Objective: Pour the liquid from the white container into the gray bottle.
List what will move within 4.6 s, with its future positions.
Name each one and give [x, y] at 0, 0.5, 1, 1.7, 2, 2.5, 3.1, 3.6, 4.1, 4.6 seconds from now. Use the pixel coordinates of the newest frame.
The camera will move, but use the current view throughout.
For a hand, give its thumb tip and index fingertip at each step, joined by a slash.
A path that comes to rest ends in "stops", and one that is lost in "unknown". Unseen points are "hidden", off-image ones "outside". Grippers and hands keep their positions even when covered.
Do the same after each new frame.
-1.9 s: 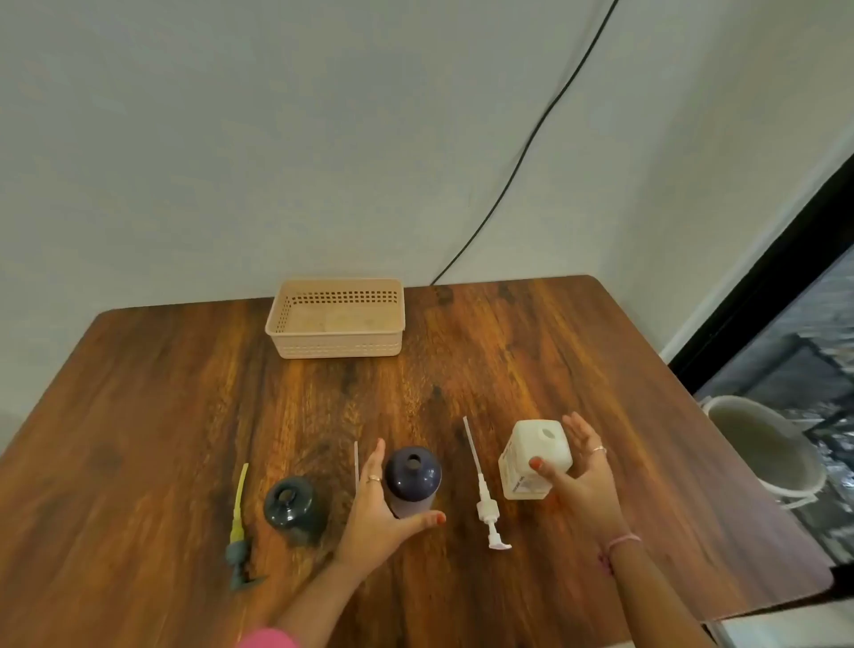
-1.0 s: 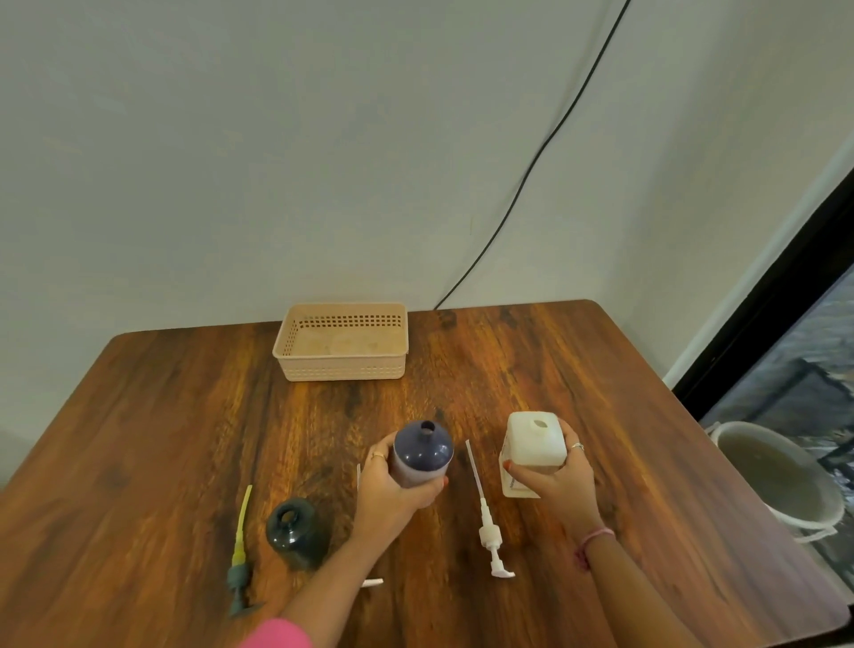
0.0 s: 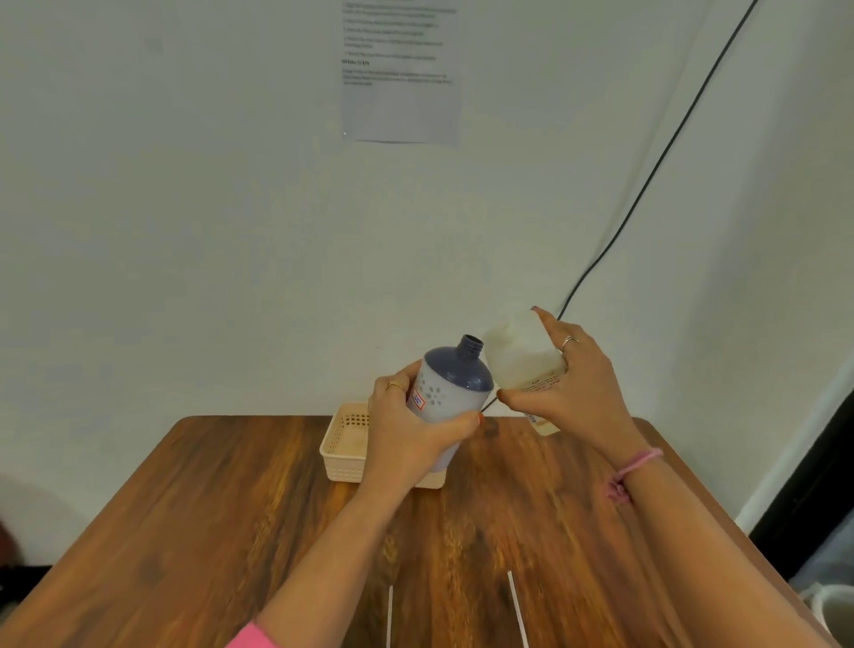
gray bottle with dark blue top: [447, 395] [436, 368] [436, 365] [428, 361] [428, 359] [428, 362] [426, 363] stops
white square container: [530, 365] [521, 324] [522, 316] [515, 311] stops
left hand: [482, 415]/[435, 363] [470, 390]/[421, 342] [471, 389]/[421, 339] [466, 384]/[414, 333] [465, 382]/[411, 331] [466, 385]/[411, 333] [464, 386]/[409, 334] [468, 389]/[415, 338] [465, 392]/[413, 340] [462, 391]/[406, 338]
right hand: [500, 395]/[531, 306] [496, 362]/[516, 265] [502, 355]/[513, 259] [498, 351]/[506, 255] [497, 349]/[504, 254] [500, 351]/[503, 253] stops

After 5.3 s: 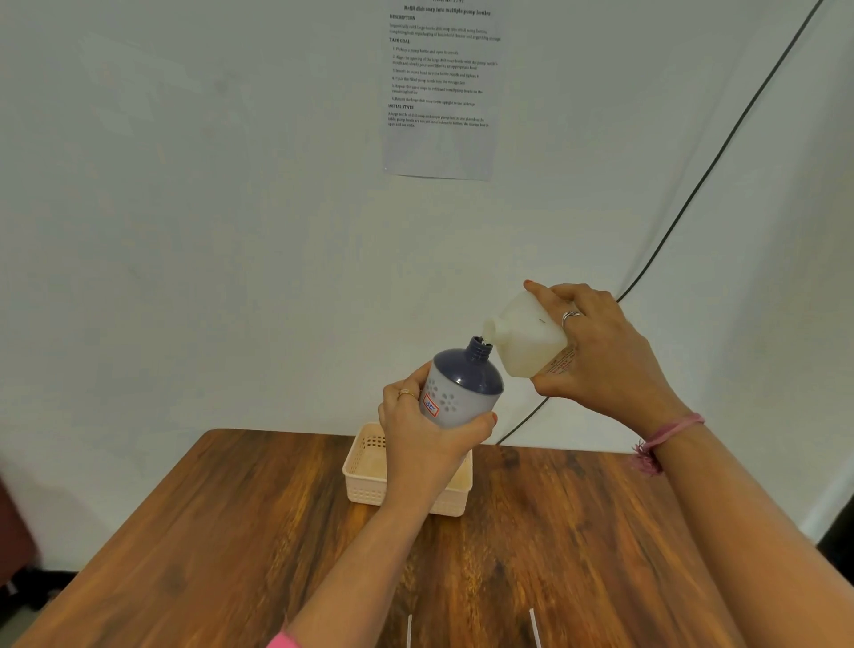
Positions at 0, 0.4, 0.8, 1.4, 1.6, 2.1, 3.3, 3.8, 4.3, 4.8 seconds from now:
gray bottle with dark blue top: [459, 394] [454, 395] [451, 393] [447, 392] [447, 392] [448, 392] [455, 394] [461, 399] [465, 402] [468, 421]
white square container: [544, 338] [541, 339] [537, 339] [531, 338] [530, 338] [532, 338] [538, 340] [545, 342] [550, 346] [554, 379]
left hand: [496, 418]/[443, 363] [493, 418]/[440, 366] [487, 416]/[436, 366] [482, 414]/[431, 365] [484, 413]/[433, 364] [486, 414]/[435, 365] [492, 417]/[442, 368] [498, 422]/[446, 370] [503, 425]/[450, 375] [504, 439]/[449, 392]
right hand: [536, 382]/[533, 284] [533, 383]/[529, 286] [531, 383]/[524, 286] [522, 381]/[517, 289] [523, 380]/[516, 289] [524, 378]/[517, 289] [530, 384]/[523, 293] [534, 385]/[528, 294] [539, 388]/[533, 297] [535, 414]/[549, 326]

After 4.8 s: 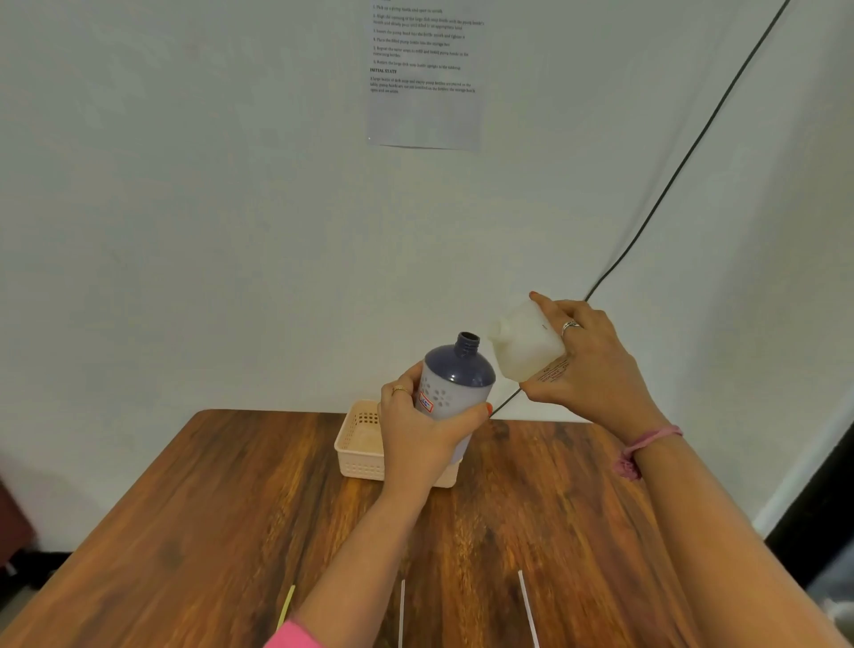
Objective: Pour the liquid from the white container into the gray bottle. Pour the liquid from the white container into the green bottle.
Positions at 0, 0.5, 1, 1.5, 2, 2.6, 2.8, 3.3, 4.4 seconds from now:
gray bottle with dark blue top: [454, 391] [459, 479] [471, 592] [475, 629] [472, 617] stops
white square container: [540, 349] [562, 422] [572, 492] [570, 512] [554, 504] [529, 501] [525, 501] [516, 494] [515, 322]
green translucent bottle: hidden hidden outside outside outside outside outside [360, 581] [433, 369]
left hand: [490, 408]/[435, 364] [487, 498]/[440, 442] [499, 609]/[459, 553] outside/[461, 596] [476, 637]/[413, 544] outside/[328, 570] outside/[329, 590] [388, 602]/[358, 538] [464, 382]/[424, 322]
right hand: [522, 384]/[535, 296] [535, 447]/[566, 374] [548, 513]/[580, 453] [547, 531]/[578, 478] [534, 525]/[561, 471] [508, 523]/[531, 469] [506, 523]/[528, 469] [492, 516]/[517, 457] [492, 365]/[505, 268]

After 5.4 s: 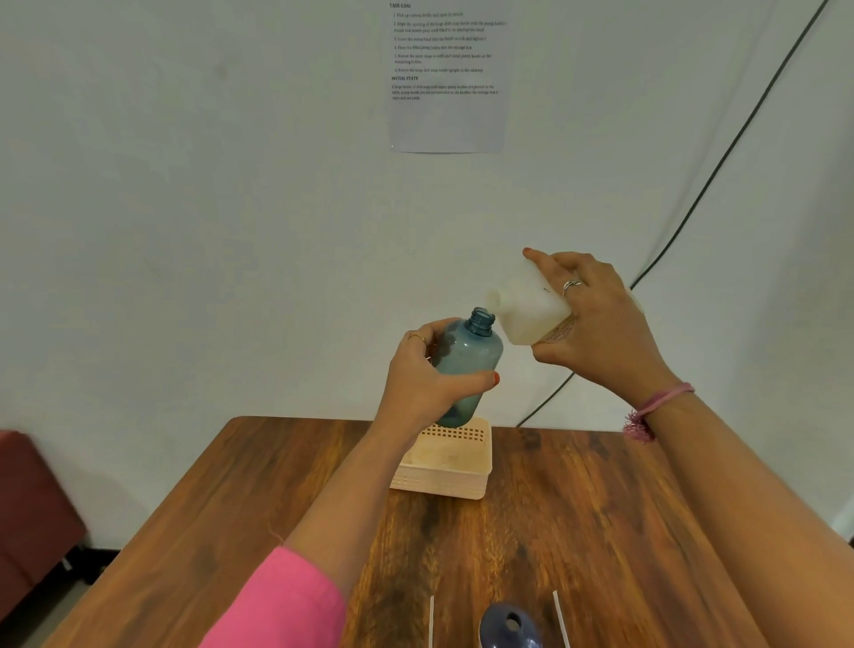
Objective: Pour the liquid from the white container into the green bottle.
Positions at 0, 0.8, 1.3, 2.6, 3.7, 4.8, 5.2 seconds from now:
white square container: [552, 307] [557, 296] [560, 292] stops

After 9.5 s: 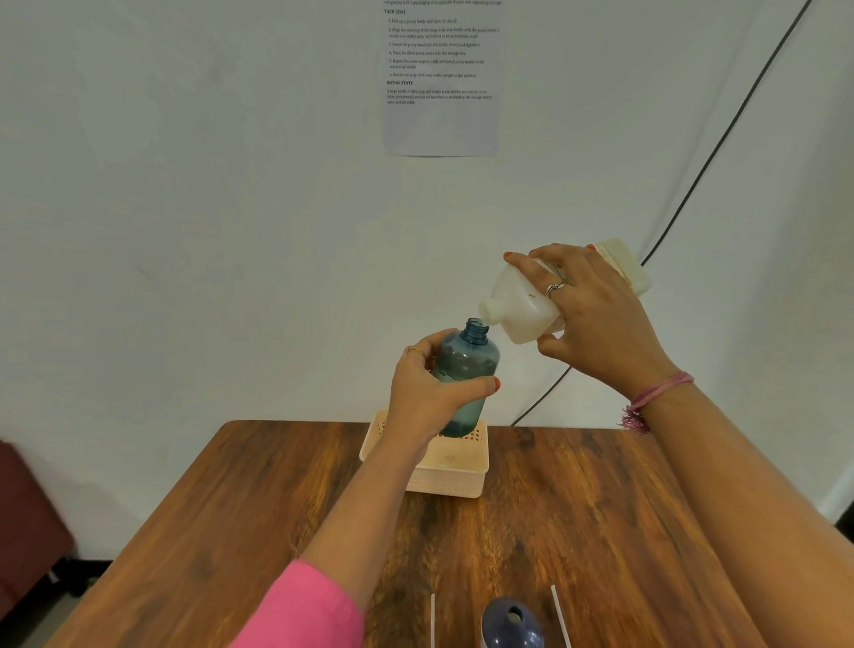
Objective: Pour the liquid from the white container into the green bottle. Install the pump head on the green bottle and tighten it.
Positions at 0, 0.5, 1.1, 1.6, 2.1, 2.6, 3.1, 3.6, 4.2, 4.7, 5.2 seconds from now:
white square container: [558, 290] [553, 305] [513, 370] [500, 439] [482, 502] [487, 517] [563, 555] [655, 640] outside stops
green translucent bottle: [464, 377] [461, 382] [433, 415] [385, 495] [370, 606] [371, 629] [372, 637] [372, 637] [372, 637] [372, 637] hidden
green pump head with yellow tube: hidden hidden hidden outside outside outside outside outside outside outside [272, 580]
left hand: [497, 381]/[453, 330] [493, 387]/[449, 335] [464, 422]/[420, 372] [411, 515]/[370, 465] [395, 625]/[356, 573] outside/[360, 606] outside outside outside outside [316, 617]/[312, 613]
right hand: [539, 335]/[519, 254] [536, 348]/[517, 263] [489, 406]/[506, 311] [469, 468]/[505, 384] [455, 536]/[485, 447] [465, 550]/[495, 464] [540, 581]/[570, 504] outside/[673, 591] outside/[697, 585] [484, 586]/[487, 544] outside/[294, 595]

